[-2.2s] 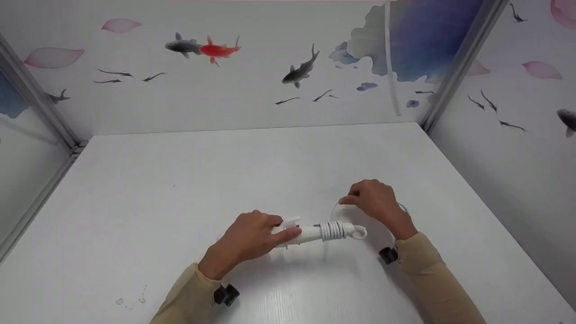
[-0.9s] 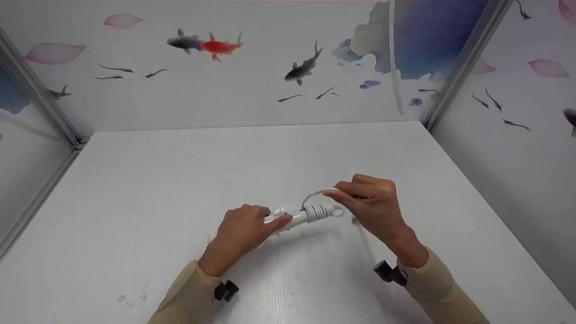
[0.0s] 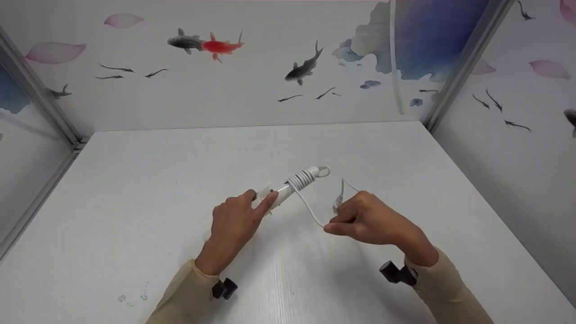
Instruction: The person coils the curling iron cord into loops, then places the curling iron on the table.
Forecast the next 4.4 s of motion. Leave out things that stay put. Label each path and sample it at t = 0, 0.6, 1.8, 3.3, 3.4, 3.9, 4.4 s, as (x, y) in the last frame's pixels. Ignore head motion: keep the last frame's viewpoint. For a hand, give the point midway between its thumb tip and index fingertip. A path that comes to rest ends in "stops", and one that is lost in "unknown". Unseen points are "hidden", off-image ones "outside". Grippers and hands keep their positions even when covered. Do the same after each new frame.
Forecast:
white curling iron with cord: (276, 196) (279, 198) (298, 234) (282, 200) (281, 199) (284, 201) (293, 213)
left hand: (271, 201) (274, 201) (294, 236) (277, 206) (277, 205) (279, 206) (288, 215)
right hand: (344, 233) (328, 230) (323, 206) (322, 215) (327, 223) (321, 225) (323, 219)

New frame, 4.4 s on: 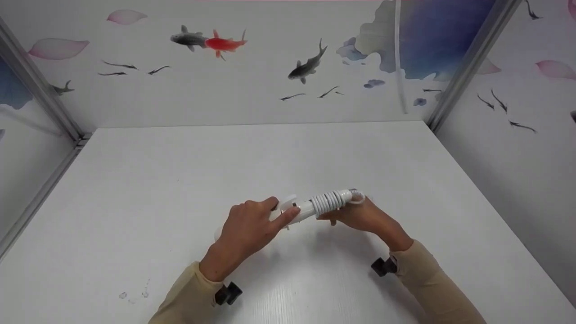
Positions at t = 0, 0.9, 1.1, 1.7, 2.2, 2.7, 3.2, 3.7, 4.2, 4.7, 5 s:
white curling iron with cord: (295, 212) (301, 235) (302, 237) (298, 232) (293, 217) (291, 213) (290, 209) (287, 204) (286, 202) (285, 198) (289, 202)
left hand: (290, 215) (294, 237) (295, 239) (294, 232) (290, 219) (288, 217) (288, 213) (284, 210) (283, 208) (281, 203) (285, 207)
right hand: (325, 218) (326, 217) (325, 218) (321, 214) (317, 210) (313, 211) (317, 208) (317, 213) (315, 223) (318, 218) (319, 211)

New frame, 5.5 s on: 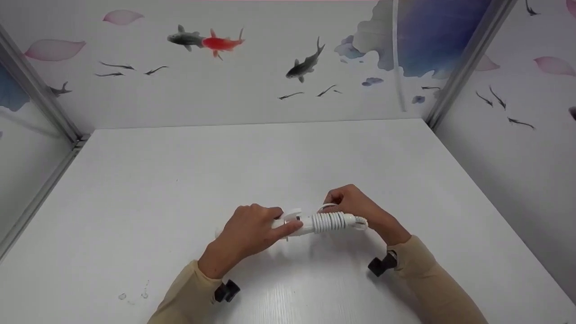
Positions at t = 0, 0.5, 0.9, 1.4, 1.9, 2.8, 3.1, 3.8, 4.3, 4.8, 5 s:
white curling iron with cord: (297, 225) (300, 239) (298, 233) (292, 216) (290, 211) (287, 206) (289, 212) (296, 245) (293, 237) (282, 221) (279, 216)
left hand: (292, 228) (295, 240) (295, 235) (289, 219) (286, 215) (284, 209) (286, 214) (292, 247) (289, 242) (282, 225) (278, 222)
right hand: (325, 214) (323, 223) (319, 218) (316, 218) (319, 229) (308, 228) (310, 226) (319, 239) (313, 224) (301, 204) (295, 201)

